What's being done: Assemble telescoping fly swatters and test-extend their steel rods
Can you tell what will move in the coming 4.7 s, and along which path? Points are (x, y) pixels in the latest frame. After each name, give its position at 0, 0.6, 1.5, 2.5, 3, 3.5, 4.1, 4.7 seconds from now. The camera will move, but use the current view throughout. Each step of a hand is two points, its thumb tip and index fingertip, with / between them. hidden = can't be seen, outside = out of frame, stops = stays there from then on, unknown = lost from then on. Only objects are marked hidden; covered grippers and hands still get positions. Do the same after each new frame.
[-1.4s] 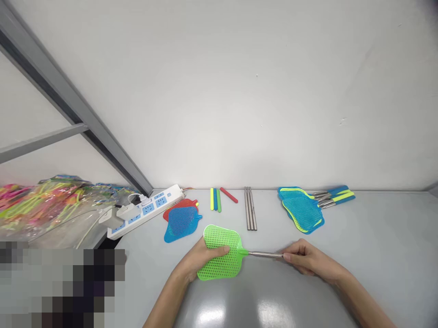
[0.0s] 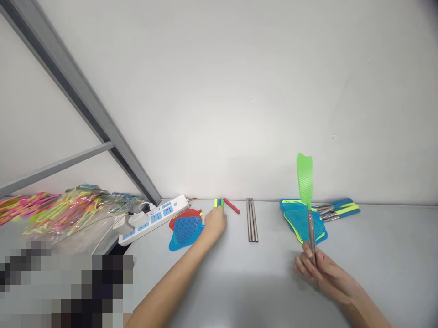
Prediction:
green fly swatter with telescoping steel rod: (307, 194) (299, 205) (262, 215) (337, 187) (314, 169) (280, 188) (294, 192) (283, 194)
green handle grip: (222, 204) (236, 220) (250, 228) (258, 240) (254, 244) (254, 245) (258, 256) (258, 262)
left hand: (227, 214)/(223, 209) (238, 232)/(238, 238) (262, 221)/(255, 236) (255, 246)/(265, 254) (250, 248)/(260, 252) (251, 248)/(261, 256) (258, 258)/(261, 271) (258, 260)/(260, 280)
right hand: (317, 253)/(309, 260) (290, 263)/(288, 266) (271, 259)/(267, 276) (307, 209)/(304, 218) (283, 200)/(276, 208) (260, 222)/(256, 230) (280, 192)/(281, 208) (273, 194)/(274, 215)

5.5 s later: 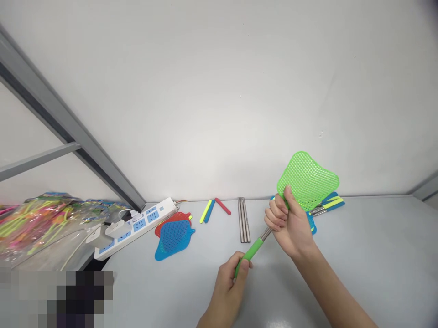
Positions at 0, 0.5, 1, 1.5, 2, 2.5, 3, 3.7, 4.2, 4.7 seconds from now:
green fly swatter with telescoping steel rod: (301, 189) (285, 195) (275, 194) (270, 195) (257, 200) (254, 200) (191, 205) (208, 251) (228, 263) (229, 263)
green handle grip: (248, 257) (248, 275) (252, 273) (252, 278) (251, 284) (249, 289) (263, 272) (282, 243) (303, 260) (304, 261)
left hand: (248, 262)/(251, 274) (253, 271)/(249, 289) (245, 272)/(253, 300) (244, 268)/(252, 303) (247, 263)/(255, 282) (245, 265)/(254, 295) (234, 241)/(238, 236) (223, 237)/(238, 239) (249, 251)/(252, 270) (249, 255)/(252, 270)
right hand: (291, 187)/(288, 212) (268, 199)/(272, 228) (262, 199)/(267, 225) (259, 200)/(264, 224) (245, 208)/(252, 230) (247, 209)/(251, 232) (251, 219)/(234, 222) (266, 238)/(258, 242) (253, 254)/(259, 262) (253, 256)/(264, 265)

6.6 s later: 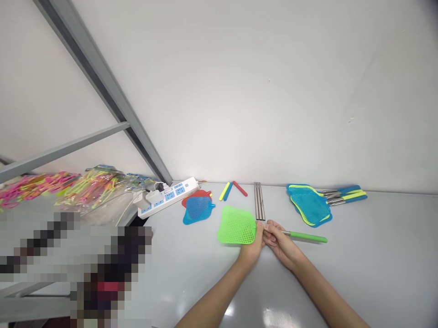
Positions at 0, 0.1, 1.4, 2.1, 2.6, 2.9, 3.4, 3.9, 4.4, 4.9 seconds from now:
green fly swatter with telescoping steel rod: (247, 228) (247, 227) (244, 226) (241, 225) (241, 223) (239, 221) (236, 221) (232, 221) (229, 222) (218, 228)
green handle grip: (308, 237) (310, 237) (319, 235) (321, 235) (323, 234) (329, 234) (334, 233) (338, 234) (336, 238) (322, 243)
right hand: (265, 225)/(274, 234) (265, 225)/(275, 235) (268, 223)/(279, 232) (270, 222)/(281, 232) (271, 222)/(283, 231) (275, 221)/(288, 230) (279, 220)/(293, 230) (283, 222)/(296, 231) (279, 224)/(287, 233) (269, 232)/(275, 238)

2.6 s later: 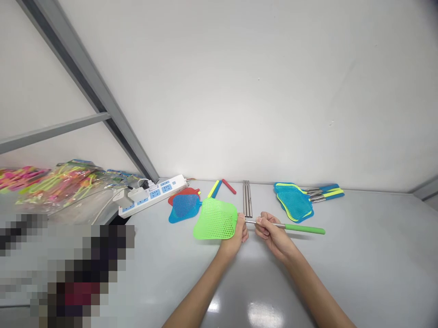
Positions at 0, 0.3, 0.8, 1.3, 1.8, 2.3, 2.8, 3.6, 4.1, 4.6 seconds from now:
green fly swatter with telescoping steel rod: (228, 220) (226, 218) (223, 218) (219, 218) (216, 219) (205, 226) (206, 224) (200, 220) (191, 227) (189, 228)
green handle grip: (305, 229) (310, 228) (314, 227) (317, 228) (315, 232) (303, 237) (308, 232) (316, 227) (304, 232) (306, 232)
left hand: (244, 212)/(240, 229) (242, 212)/(238, 227) (240, 210)/(235, 225) (235, 210)/(231, 226) (235, 213)/(242, 231) (250, 220)/(246, 240) (250, 219)/(241, 235) (243, 214)/(234, 229) (250, 219)/(245, 239) (253, 221)/(248, 238)
right hand: (257, 219)/(268, 227) (261, 218)/(273, 226) (265, 216)/(277, 226) (269, 218)/(280, 227) (264, 220)/(272, 228) (255, 228)/(261, 233) (259, 224)/(270, 232) (267, 220)/(280, 229) (258, 225)/(266, 235) (259, 224)/(269, 235)

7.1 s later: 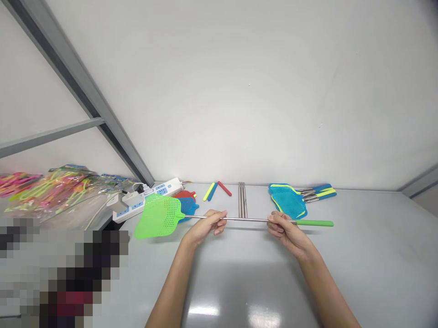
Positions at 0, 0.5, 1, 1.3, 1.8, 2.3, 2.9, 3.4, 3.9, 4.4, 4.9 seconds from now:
green fly swatter with telescoping steel rod: (171, 216) (168, 215) (170, 216) (174, 217) (156, 216) (134, 237) (132, 233) (133, 233) (131, 223) (126, 204) (98, 208)
green handle grip: (315, 222) (320, 221) (325, 220) (326, 217) (308, 221) (297, 224) (297, 231) (302, 227) (310, 225) (330, 223) (343, 222)
left hand: (228, 212)/(218, 224) (224, 211)/(213, 224) (224, 211)/(214, 224) (229, 209)/(223, 224) (233, 210)/(233, 229) (246, 220)/(244, 240) (250, 226)/(244, 248) (251, 224)/(238, 240) (247, 219)/(233, 234) (244, 211)/(229, 224) (226, 211)/(208, 227)
right hand: (270, 217)/(284, 226) (275, 215)/(288, 224) (279, 214)/(292, 223) (280, 213)/(291, 222) (267, 217)/(272, 225) (261, 219)/(256, 235) (252, 227)/(254, 250) (254, 226)/(266, 242) (262, 222)/(275, 236) (277, 216)/(292, 233) (284, 218)/(303, 236)

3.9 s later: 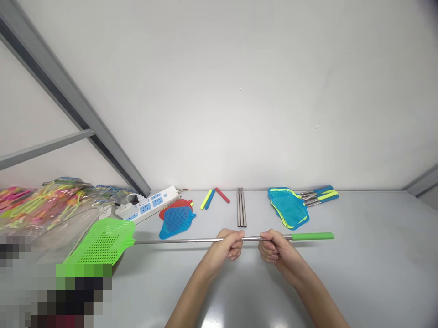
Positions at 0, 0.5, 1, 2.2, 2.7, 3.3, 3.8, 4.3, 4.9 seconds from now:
green fly swatter with telescoping steel rod: (118, 243) (111, 224) (75, 233) (2, 216) (48, 185) (40, 187) (37, 189) (21, 191) (37, 182)
green handle grip: (313, 236) (334, 234) (348, 235) (374, 210) (349, 208) (341, 205) (370, 197) (370, 196) (369, 194)
left hand: (245, 231)/(230, 248) (241, 223)/(225, 238) (221, 225)/(202, 243) (286, 200)/(290, 244) (266, 198)/(277, 231) (259, 197)/(272, 226) (251, 195)/(259, 223) (243, 193)/(250, 218) (232, 191)/(235, 213)
right hand: (261, 233)/(276, 249) (277, 227)/(294, 245) (284, 230)/(305, 250) (291, 201)/(310, 240) (275, 196)/(288, 232) (274, 198)/(294, 222) (296, 195)/(322, 218) (299, 193)/(325, 214) (299, 191)/(323, 211)

